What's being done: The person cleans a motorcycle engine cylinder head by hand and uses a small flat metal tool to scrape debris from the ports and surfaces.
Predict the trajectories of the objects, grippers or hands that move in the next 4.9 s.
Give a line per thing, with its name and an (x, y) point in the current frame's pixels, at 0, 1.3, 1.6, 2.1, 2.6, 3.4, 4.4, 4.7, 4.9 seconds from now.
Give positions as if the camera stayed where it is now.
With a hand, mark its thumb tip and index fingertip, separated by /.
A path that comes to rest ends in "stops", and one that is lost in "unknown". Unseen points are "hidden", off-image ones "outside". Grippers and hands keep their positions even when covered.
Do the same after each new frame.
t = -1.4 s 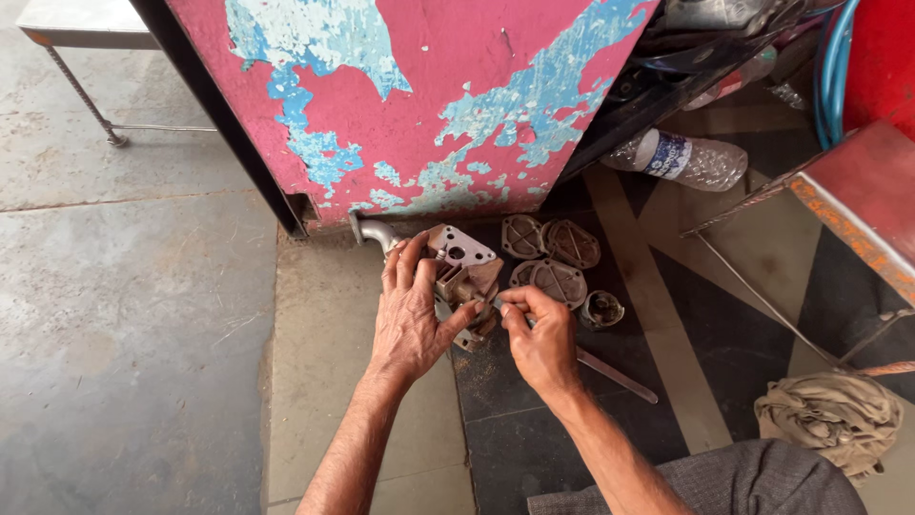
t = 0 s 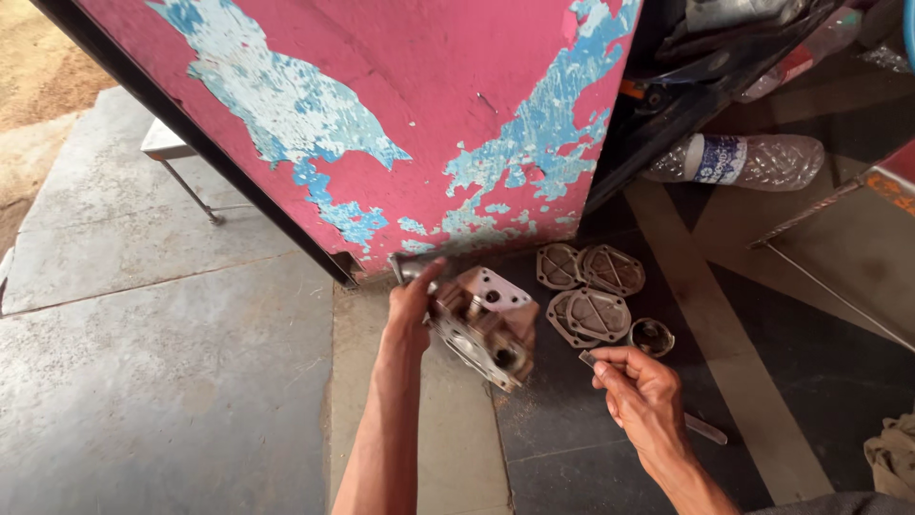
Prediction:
motorcycle cylinder head with curved intake pipe: (482, 325) (459, 361) (461, 362) (463, 361) (484, 361) (496, 376) (486, 376) (488, 375) (495, 372)
small flat metal scraper: (589, 359) (541, 337) (522, 343) (524, 360) (558, 340) (571, 365) (556, 389) stops
left hand: (438, 265)/(434, 279) (370, 299)/(376, 309) (383, 320)/(397, 322) (396, 322)/(398, 327) (415, 312)/(420, 324) (420, 312)/(430, 313) stops
right hand: (599, 367)/(591, 359) (549, 346)/(540, 349) (533, 349)/(528, 356) (534, 367)/(525, 370) (565, 348)/(558, 351) (579, 376)/(568, 367) (564, 400)/(560, 397) stops

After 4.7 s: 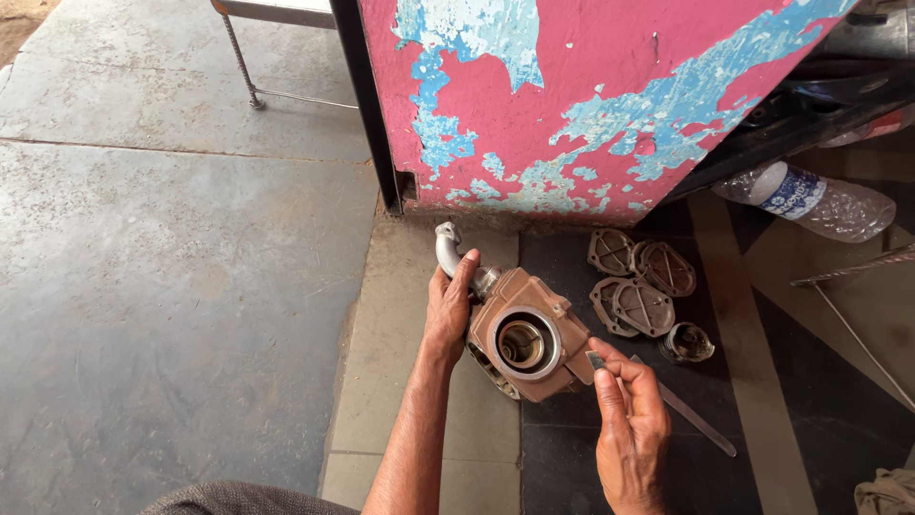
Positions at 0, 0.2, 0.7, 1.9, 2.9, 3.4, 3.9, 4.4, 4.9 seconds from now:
small flat metal scraper: (596, 362) (597, 363) (581, 375) (597, 334) (585, 344) (586, 351) (586, 355) (583, 357) (568, 359)
left hand: (470, 255)/(477, 263) (471, 254)/(476, 264) (470, 254)/(474, 264) (496, 292)/(466, 294) (485, 291)/(464, 289) stops
right hand: (605, 374)/(598, 370) (603, 374)/(599, 371) (594, 388)/(584, 371) (586, 339)/(609, 300) (569, 346)/(598, 314) (570, 351)/(601, 324) (567, 352)/(601, 328) (564, 355)/(599, 331) (548, 357)/(581, 335)

